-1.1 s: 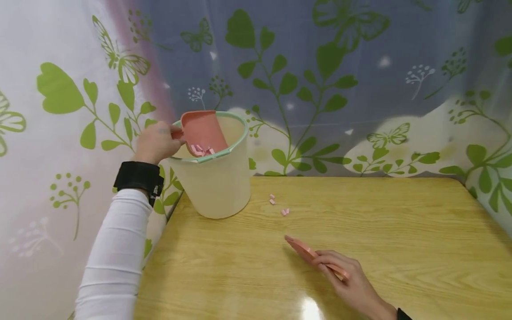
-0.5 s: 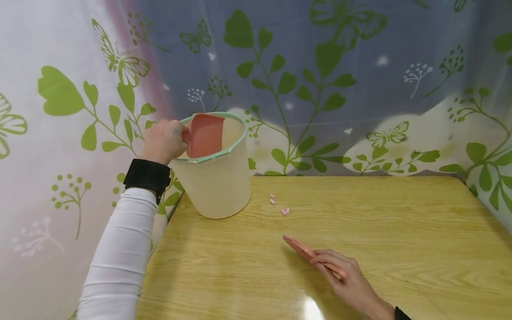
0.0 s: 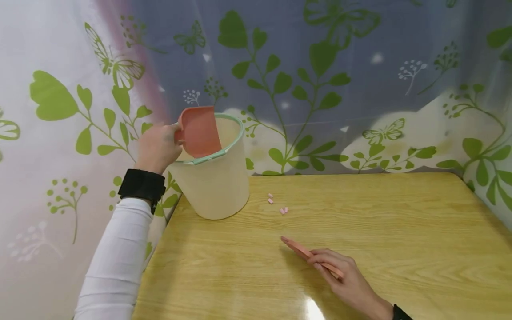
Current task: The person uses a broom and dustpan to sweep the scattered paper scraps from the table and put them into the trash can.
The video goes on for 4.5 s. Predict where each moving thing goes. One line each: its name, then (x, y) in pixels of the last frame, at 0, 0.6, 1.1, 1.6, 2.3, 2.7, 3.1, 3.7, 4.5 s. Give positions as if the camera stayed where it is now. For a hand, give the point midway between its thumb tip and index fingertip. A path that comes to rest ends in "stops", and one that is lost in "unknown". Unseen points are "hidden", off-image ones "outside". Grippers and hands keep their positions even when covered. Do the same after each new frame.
pink dustpan: (199, 132) (202, 128) (255, 164) (296, 225) (302, 254) (301, 255) (302, 254) (302, 254) (298, 248)
small pink hand broom: (304, 252) (315, 245) (335, 243) (347, 238) (310, 195) (299, 206) (319, 203) (340, 213) (367, 212)
pink paper scrap: (286, 210) (286, 210) (286, 210) (286, 210) (286, 210) (294, 212) (302, 215) (320, 228) (331, 239)
left hand: (186, 138) (188, 138) (233, 170) (273, 222) (278, 246) (277, 245) (278, 246) (278, 245) (276, 240)
right hand: (308, 258) (318, 243) (340, 235) (354, 231) (310, 196) (299, 204) (318, 203) (339, 211) (354, 209)

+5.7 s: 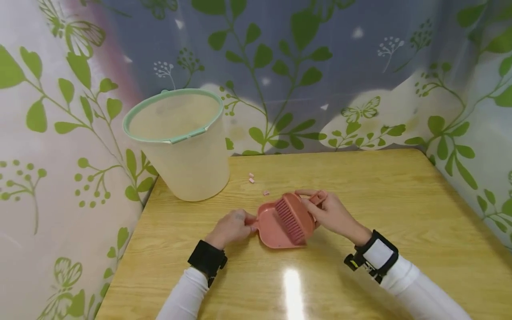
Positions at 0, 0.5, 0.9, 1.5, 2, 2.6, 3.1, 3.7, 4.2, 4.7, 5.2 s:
small pink hand broom: (297, 216) (273, 191) (313, 190) (320, 205) (318, 211) (291, 221) (265, 176) (281, 178) (269, 190) (314, 192) (326, 203)
pink paper scrap: (251, 180) (251, 180) (251, 180) (251, 180) (251, 180) (251, 180) (251, 180) (268, 194) (287, 202) (306, 211) (307, 212)
pink paper scrap: (266, 193) (280, 200) (290, 205) (308, 215) (308, 216) (291, 231) (277, 244) stops
right hand: (296, 196) (277, 190) (312, 186) (317, 198) (310, 209) (290, 208) (264, 173) (281, 175) (272, 187) (315, 184) (321, 196)

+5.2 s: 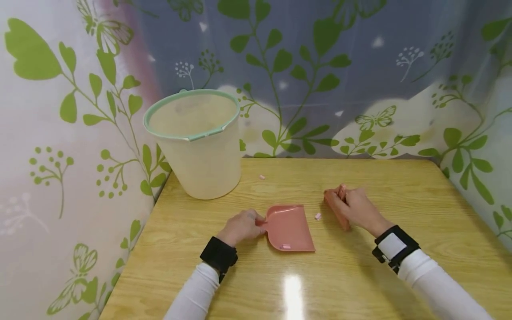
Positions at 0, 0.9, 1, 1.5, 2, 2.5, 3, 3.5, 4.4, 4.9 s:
small pink hand broom: (337, 208) (305, 224) (304, 224) (298, 213) (263, 170) (284, 179) (293, 182) (342, 179) (365, 211) (355, 212)
pink paper scrap: (318, 216) (286, 240) stops
right hand: (332, 201) (307, 216) (305, 217) (298, 189) (268, 167) (288, 174) (299, 179) (337, 174) (355, 209) (345, 209)

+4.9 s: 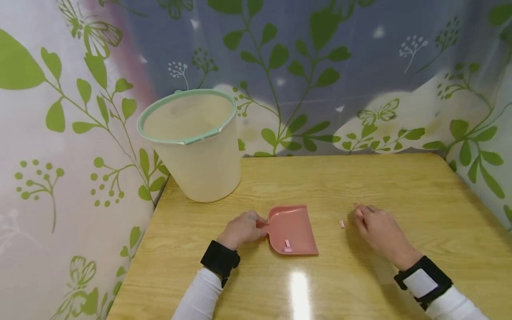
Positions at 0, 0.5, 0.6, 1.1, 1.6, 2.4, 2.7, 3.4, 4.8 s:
small pink hand broom: (359, 212) (346, 216) (351, 208) (332, 212) (313, 227) (329, 217) (313, 218) (346, 212) (334, 209)
pink paper scrap: (342, 224) (342, 224) (342, 224) (342, 224) hidden hidden hidden (321, 223) (288, 241)
right hand: (349, 209) (337, 205) (343, 203) (325, 211) (312, 214) (324, 204) (321, 197) (355, 194) (324, 207)

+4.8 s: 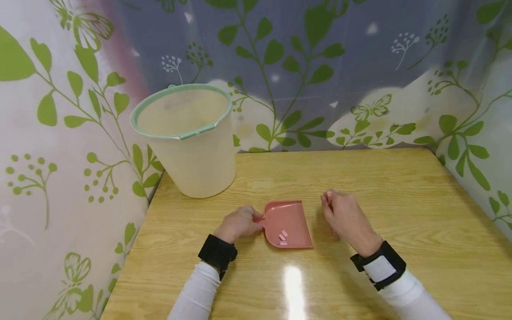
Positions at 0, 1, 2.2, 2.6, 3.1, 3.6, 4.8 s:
pink dustpan: (286, 224) (263, 222) (244, 166) (231, 133) (195, 106) (177, 113) (188, 84)
small pink hand broom: (328, 203) (313, 215) (325, 225) (325, 225) (326, 228) stops
pink paper scrap: (285, 233) (262, 230) (244, 175) (232, 140) (199, 110) (184, 127) hidden
pink paper scrap: (282, 237) (259, 233) (241, 179) (230, 143) (196, 112) (181, 129) hidden
pink paper scrap: (283, 243) (260, 240) (242, 182) (228, 147) hidden hidden hidden
left hand: (263, 219) (241, 216) (218, 169) (203, 138) (174, 117) (162, 121) (168, 104)
right hand: (319, 202) (317, 199) (328, 204) (328, 203) (331, 206) stops

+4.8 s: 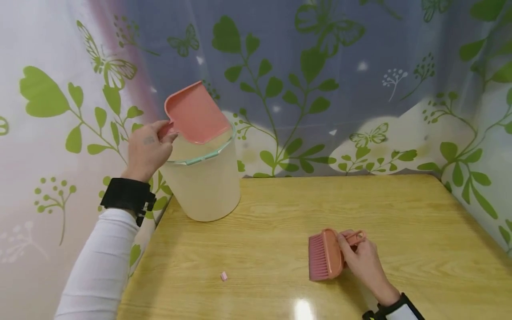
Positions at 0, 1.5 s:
pink dustpan: (196, 114) (301, 232)
small pink hand broom: (328, 254) (315, 236)
left hand: (178, 131) (284, 227)
right hand: (332, 233) (309, 244)

